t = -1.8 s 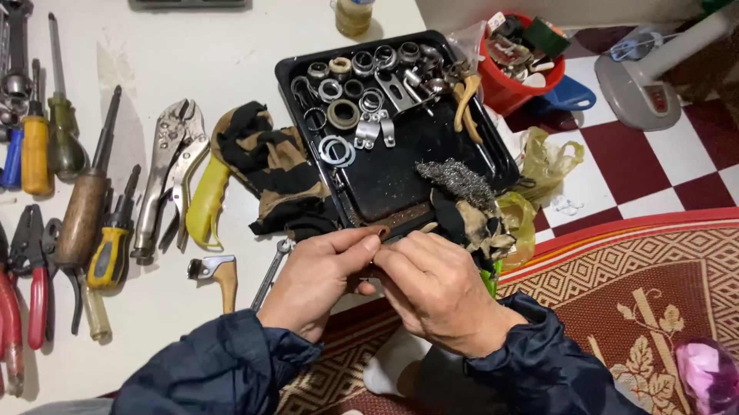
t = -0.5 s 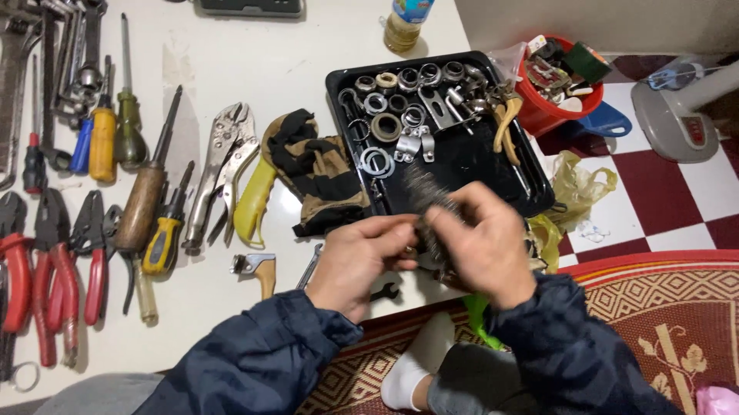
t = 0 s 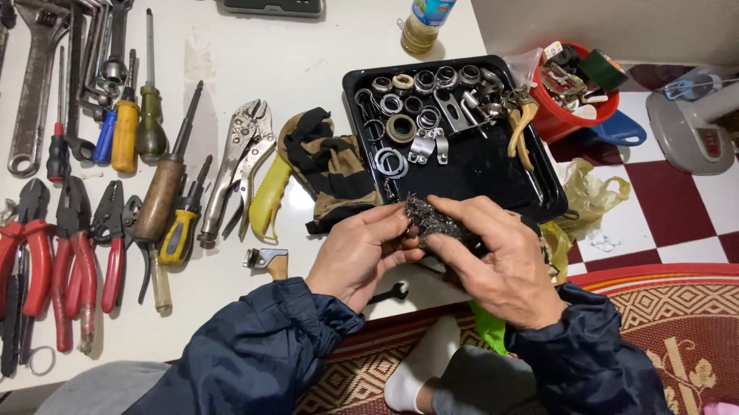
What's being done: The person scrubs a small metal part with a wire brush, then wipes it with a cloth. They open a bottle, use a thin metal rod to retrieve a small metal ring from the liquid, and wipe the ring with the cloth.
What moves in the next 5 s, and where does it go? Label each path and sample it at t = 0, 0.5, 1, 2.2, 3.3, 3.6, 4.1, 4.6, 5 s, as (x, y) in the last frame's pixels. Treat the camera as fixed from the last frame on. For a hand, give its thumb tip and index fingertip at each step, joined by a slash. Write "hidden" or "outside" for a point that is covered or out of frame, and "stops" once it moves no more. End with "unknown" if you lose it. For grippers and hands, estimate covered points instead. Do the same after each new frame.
small curved metal clamp: (410, 228) (418, 224) (418, 230) (422, 242) (420, 228) stops
steel wool scrubber: (436, 224) (434, 225) (451, 231) (437, 229) (435, 222) (435, 229) (436, 228) (439, 235) (440, 239)
left hand: (404, 215)/(409, 205) (413, 213)/(416, 207) (417, 219)/(417, 211) (417, 235)/(424, 222) (410, 216)/(419, 210) (418, 222)/(422, 213) (416, 223)/(418, 212) (419, 223)/(421, 212) (413, 225)/(417, 214)
right hand: (433, 239)/(430, 203) (432, 225)/(425, 205) (432, 235)/(437, 214) (434, 234)/(421, 227) (435, 215)/(432, 206) (436, 215)/(430, 213) (432, 217)/(429, 215) (434, 213)/(433, 212) (424, 227)/(421, 228)

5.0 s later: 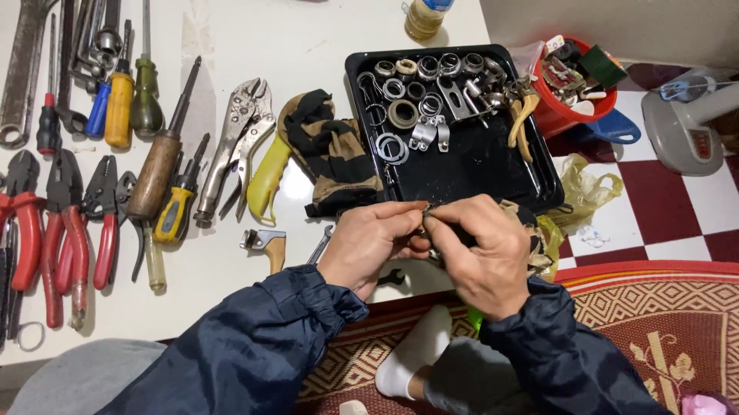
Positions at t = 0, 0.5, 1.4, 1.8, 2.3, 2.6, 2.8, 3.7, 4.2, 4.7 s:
small curved metal clamp: (423, 221) (424, 225) (430, 220) (433, 218) (434, 212) (428, 212) (430, 213) (423, 225) (427, 223) (416, 236)
steel wool scrubber: (446, 229) (443, 229) (446, 229) (446, 229) (455, 226) (458, 224) (454, 234) (441, 234) (445, 234) (436, 242)
left hand: (417, 215)/(421, 204) (417, 215)/(422, 204) (422, 214)/(425, 204) (423, 215)/(426, 205) (420, 211)/(429, 202) (415, 209)/(428, 204) (415, 208)/(427, 202) (416, 220)/(421, 211) (417, 218)/(422, 209) (410, 221)/(416, 224)
right hand: (430, 216)/(428, 217) (434, 214)/(429, 214) (443, 210)/(442, 207) (446, 210)/(444, 208) (462, 211)/(462, 202) (466, 207)/(471, 198) (446, 218)/(446, 209) (437, 215)/(438, 211) (436, 214)/(436, 209) (430, 230)/(425, 217)

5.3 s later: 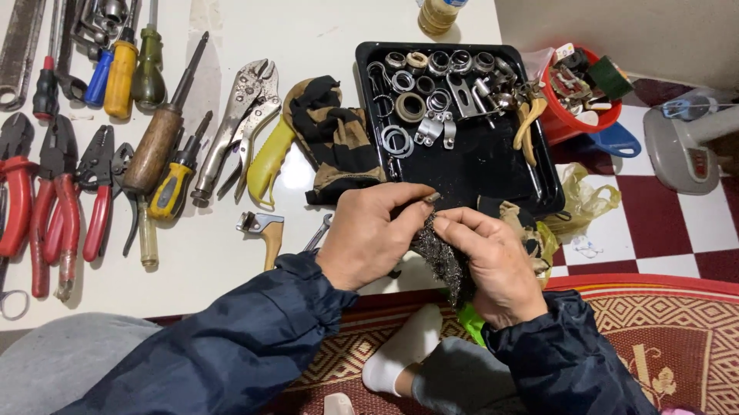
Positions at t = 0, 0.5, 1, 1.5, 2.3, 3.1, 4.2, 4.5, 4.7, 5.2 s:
small curved metal clamp: (431, 203) (415, 206) (419, 210) (422, 218) (423, 215) (432, 224) (424, 230) (423, 226) (420, 224) (431, 227)
steel wool scrubber: (443, 254) (437, 239) (444, 241) (449, 241) (446, 245) (445, 251) (448, 242) (448, 240) (454, 250) (454, 247)
left hand: (422, 206)/(432, 190) (414, 206)/(413, 197) (417, 209)/(415, 200) (416, 219)/(416, 210) (416, 227)/(418, 205) (420, 246)/(423, 220) (413, 246)/(412, 226) (410, 243)/(413, 227) (410, 242)/(410, 223) (418, 231)/(423, 223)
right hand: (437, 228)/(424, 224) (428, 227)/(428, 221) (438, 228)/(436, 223) (440, 225)/(439, 222) (438, 234)/(435, 215) (435, 236)/(435, 218) (443, 232)/(448, 208) (451, 226)/(452, 206) (445, 239)/(443, 223) (435, 253)/(431, 214)

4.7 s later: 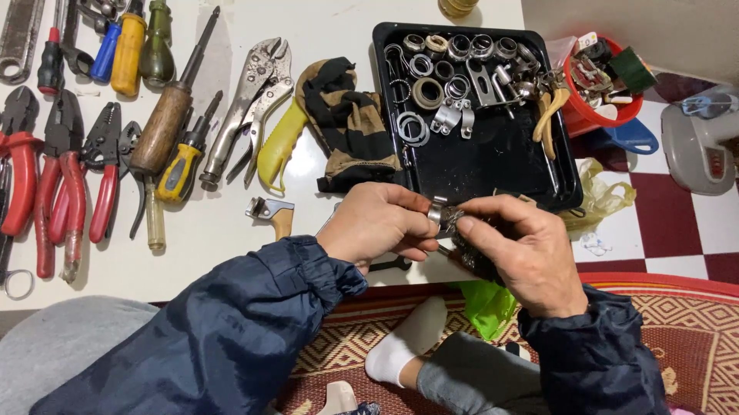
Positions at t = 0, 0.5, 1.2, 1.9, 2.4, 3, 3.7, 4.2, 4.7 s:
small curved metal clamp: (436, 211) (447, 215) (449, 219) (449, 213) (455, 211) (451, 212) (454, 188) (453, 192) (450, 197)
steel wool scrubber: (471, 240) (472, 237) (465, 244) (464, 239) (470, 246) (464, 244) (478, 224) (471, 236) (472, 244)
left hand: (426, 230)/(425, 210) (435, 218)/(438, 211) (435, 225)/(446, 215) (439, 218)/(453, 208) (443, 216)/(460, 205) (442, 216)/(457, 206) (437, 203)/(448, 186) (438, 205)/(446, 184) (442, 215)/(456, 177)
right hand: (462, 228)/(461, 211) (452, 242)/(450, 201) (455, 228)/(454, 201) (461, 214)/(458, 199) (464, 212)/(470, 195) (459, 214)/(464, 199) (480, 202)/(486, 186) (471, 205)/(473, 190) (467, 209)/(469, 191)

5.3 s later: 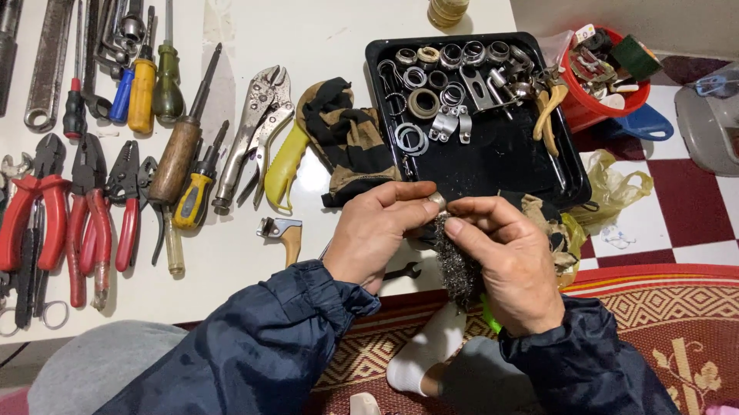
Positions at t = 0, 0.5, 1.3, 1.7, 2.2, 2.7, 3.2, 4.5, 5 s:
small curved metal clamp: (436, 203) (444, 226) (456, 216) (444, 210) (444, 210) (444, 209) (442, 209) (442, 221) (430, 209)
steel wool scrubber: (458, 261) (476, 263) (475, 246) (457, 258) (451, 255) (456, 254) (456, 258) (465, 261) (445, 262)
left hand: (436, 208)/(429, 188) (429, 225)/(435, 228) (434, 214)/(446, 227) (439, 218)/(445, 228) (421, 214)/(431, 222) (420, 220)/(431, 233) (423, 212)/(428, 229) (442, 240)/(439, 222) (441, 216)/(428, 192)
right hand: (444, 227)/(451, 207) (457, 228)/(461, 208) (481, 201)/(472, 189) (449, 208)/(444, 199) (449, 209)/(447, 195) (457, 200)/(451, 192) (458, 203)/(449, 194) (466, 209)/(462, 190) (453, 219)/(451, 199)

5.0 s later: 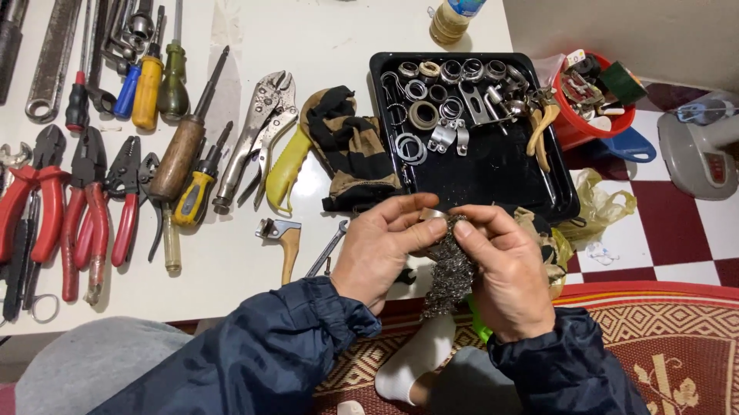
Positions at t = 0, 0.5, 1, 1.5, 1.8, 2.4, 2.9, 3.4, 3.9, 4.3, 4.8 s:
small curved metal clamp: (434, 217) (424, 213) (429, 218) (428, 220) (437, 227) (404, 195) (343, 174) (336, 173) (355, 158) (380, 174) (364, 170)
steel wool scrubber: (451, 269) (440, 263) (444, 235) (446, 238) (445, 238) (489, 223) (495, 211) (512, 230) stops
black and tan striped cloth: (351, 148) (351, 148) (351, 148) (351, 148) (351, 148) (351, 148) (351, 148) (343, 167) (329, 182) (320, 186) (320, 185)
left hand: (445, 224)/(432, 201) (429, 225)/(434, 210) (428, 239)/(426, 205) (424, 239)/(429, 229) (429, 247)/(434, 243) (402, 211)/(405, 202) (347, 186)/(355, 188) (341, 175)/(344, 179) (355, 166)/(359, 160) (384, 192)/(383, 179) (377, 197)/(374, 185)
right hand: (456, 228)/(455, 208) (453, 236)/(447, 215) (445, 229)/(445, 213) (447, 237)/(440, 213) (455, 238)/(447, 221) (502, 219)/(497, 202) (486, 200)/(495, 181) (383, 191)/(386, 183) (404, 168)/(388, 165) (400, 159)/(387, 159) (396, 187)/(387, 159)

